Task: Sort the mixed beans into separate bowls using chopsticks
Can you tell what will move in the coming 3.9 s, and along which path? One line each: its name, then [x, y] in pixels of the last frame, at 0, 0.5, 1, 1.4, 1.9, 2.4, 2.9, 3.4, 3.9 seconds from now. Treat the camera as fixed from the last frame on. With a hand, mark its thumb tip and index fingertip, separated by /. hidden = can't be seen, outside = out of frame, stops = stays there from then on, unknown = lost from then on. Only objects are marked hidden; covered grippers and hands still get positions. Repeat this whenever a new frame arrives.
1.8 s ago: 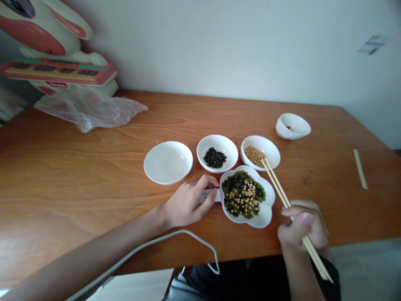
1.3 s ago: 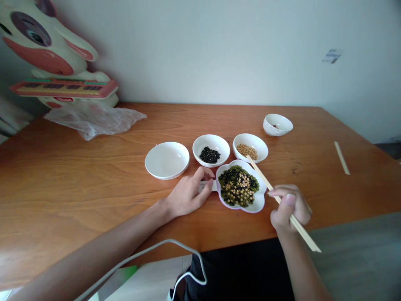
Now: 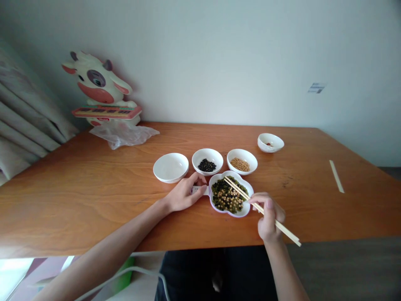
pair of wooden chopsticks: [257, 207] [256, 206] [253, 205] [254, 204] [249, 205] [244, 205] stops
right hand: [268, 202]/[250, 204] [277, 203]/[250, 206] [279, 206]/[248, 207] [278, 201]/[250, 207] [277, 208]/[245, 206] [264, 203]/[241, 205] [260, 204]/[240, 205] [261, 204]/[238, 205] [268, 207]/[239, 206]

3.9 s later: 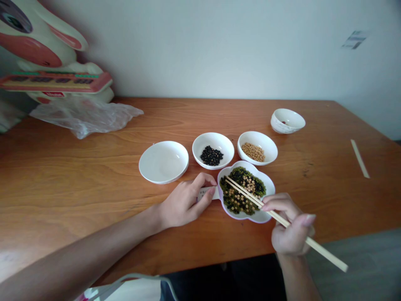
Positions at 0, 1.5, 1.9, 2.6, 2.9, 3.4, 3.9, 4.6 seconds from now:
right hand: [313, 221]/[262, 212] [283, 211]/[258, 211] [287, 210]/[259, 210] [297, 218]/[258, 212] [296, 217]/[258, 213] [298, 219]/[258, 212] [296, 218]/[257, 212] [305, 222]/[261, 214]

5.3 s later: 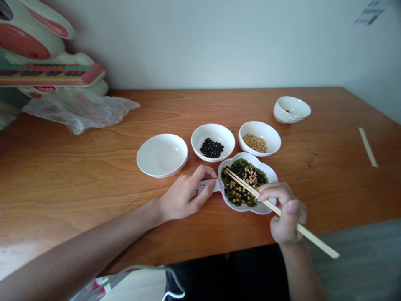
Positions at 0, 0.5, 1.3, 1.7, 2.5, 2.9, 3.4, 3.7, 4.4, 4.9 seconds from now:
pair of wooden chopsticks: [270, 205] [270, 205] [270, 206] [271, 206] [280, 196] [277, 195] [272, 199] stops
right hand: [289, 203]/[260, 203] [293, 206]/[259, 203] [303, 212]/[259, 204] [306, 211]/[260, 205] [351, 224]/[278, 198] [334, 212]/[272, 196] [328, 205]/[266, 198] [322, 200]/[264, 197] [315, 199]/[262, 198] [314, 199]/[261, 200]

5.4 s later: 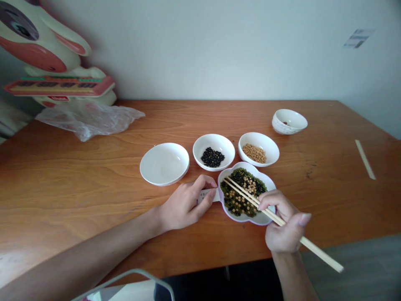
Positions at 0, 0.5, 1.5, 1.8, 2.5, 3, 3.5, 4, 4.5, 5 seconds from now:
pair of wooden chopsticks: [268, 212] [271, 214] [283, 213] [278, 215] [272, 214] [273, 215] [273, 215] [270, 213] stops
right hand: [311, 220]/[259, 212] [321, 222]/[262, 214] [362, 258]/[285, 222] [346, 234]/[275, 219] [328, 221]/[265, 218] [330, 223]/[267, 215] [331, 226]/[265, 215] [316, 219]/[261, 211] stops

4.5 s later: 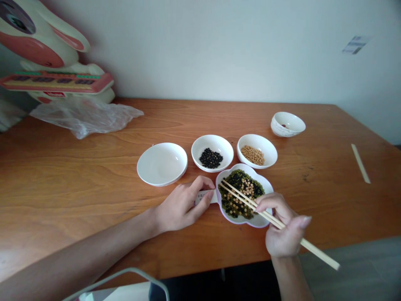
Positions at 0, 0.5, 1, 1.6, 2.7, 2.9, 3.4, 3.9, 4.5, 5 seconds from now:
pair of wooden chopsticks: [266, 216] [268, 215] [278, 213] [275, 207] [268, 213] stops
right hand: [314, 225]/[257, 214] [315, 222]/[259, 214] [351, 246]/[276, 218] [344, 233]/[272, 208] [314, 217]/[259, 212] [315, 219]/[258, 212] [313, 219]/[258, 213] [314, 219]/[258, 213] [322, 226]/[260, 216] [317, 221]/[259, 216]

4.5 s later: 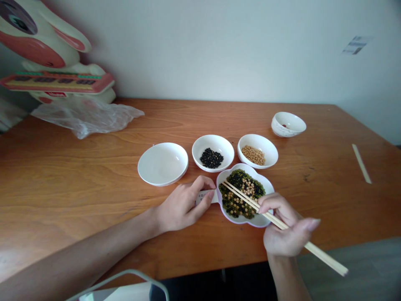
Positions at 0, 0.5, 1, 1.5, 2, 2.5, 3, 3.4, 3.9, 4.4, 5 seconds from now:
right hand: [324, 226]/[261, 215] [318, 221]/[260, 216] [324, 228]/[262, 217] [317, 220]/[260, 216] [320, 222]/[261, 214] [331, 226]/[265, 214] [328, 225]/[263, 217] [322, 219]/[260, 215] [313, 215]/[258, 213] [325, 222]/[263, 215] [317, 216]/[261, 214]

